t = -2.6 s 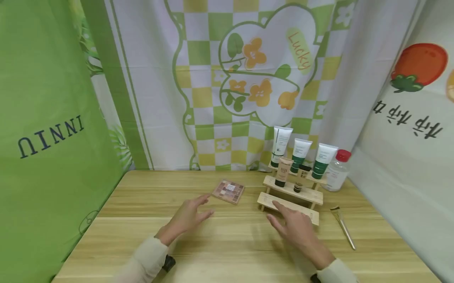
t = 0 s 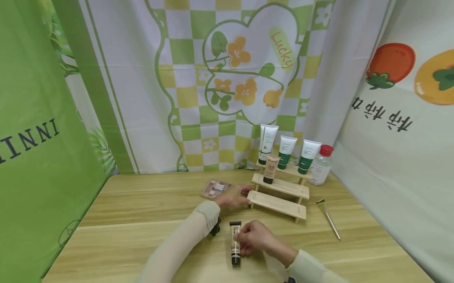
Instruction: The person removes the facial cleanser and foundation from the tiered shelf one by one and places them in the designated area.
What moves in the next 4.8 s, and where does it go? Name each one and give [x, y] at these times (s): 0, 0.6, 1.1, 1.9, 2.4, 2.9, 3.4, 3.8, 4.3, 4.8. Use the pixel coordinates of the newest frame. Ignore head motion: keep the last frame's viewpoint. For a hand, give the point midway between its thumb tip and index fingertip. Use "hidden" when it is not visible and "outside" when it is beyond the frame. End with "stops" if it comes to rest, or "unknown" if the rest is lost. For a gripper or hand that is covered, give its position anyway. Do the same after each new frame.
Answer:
slim beige foundation tube with black ends: [235, 243] [230, 248] [227, 251] [223, 252] stops
pink BB cream tube with black cap: [270, 169] [270, 169] [270, 169] [270, 169] [270, 169] [270, 169] [270, 169] [270, 169] [269, 170] [244, 230]
right hand: [239, 238] [234, 243] [232, 245] [228, 246] [227, 246] [229, 245] [278, 174] [275, 169] [274, 172] [251, 227]

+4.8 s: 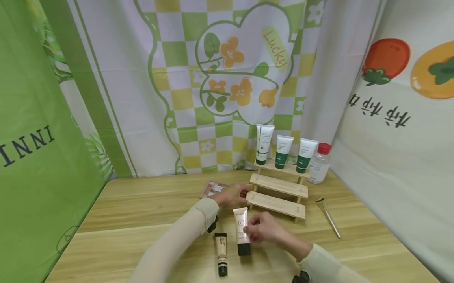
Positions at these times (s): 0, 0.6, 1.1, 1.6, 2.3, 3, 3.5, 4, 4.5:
pink BB cream tube with black cap: [243, 231] [236, 249] stops
white and green facial cleanser tube: [305, 156] [305, 156] [305, 156] [305, 156] [305, 156] [305, 155] [304, 156] [294, 163] [258, 230]
right hand: [248, 229] [242, 247] [243, 248] [244, 248] [257, 215] [312, 156] [307, 159] [294, 167] [262, 232]

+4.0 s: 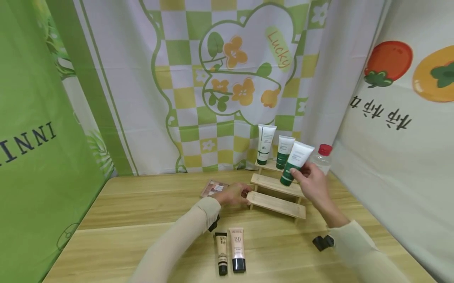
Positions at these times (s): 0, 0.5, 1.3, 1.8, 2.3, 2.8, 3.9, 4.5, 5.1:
white and green facial cleanser tube: [295, 164] [259, 230] [255, 243] stops
white and green facial cleanser tube: [283, 153] [283, 153] [283, 153] [283, 153] [283, 153] [283, 153] [283, 152] [281, 153] [278, 223]
right hand: [296, 168] [263, 232] [259, 243] [260, 242] [259, 243] [265, 234] [286, 157] [283, 159] [282, 230]

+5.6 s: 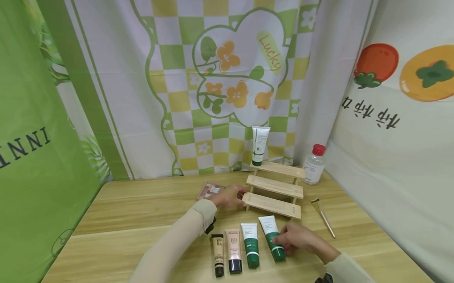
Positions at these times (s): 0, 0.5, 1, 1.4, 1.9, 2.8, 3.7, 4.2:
tall white cleanser tube with green stripe and cap: [259, 146] [259, 146] [259, 146] [259, 146] [259, 146] [259, 146] [286, 198] [290, 249]
right hand: [278, 241] [273, 238] [271, 239] [272, 237] [282, 164] [263, 153] [289, 207] [295, 255]

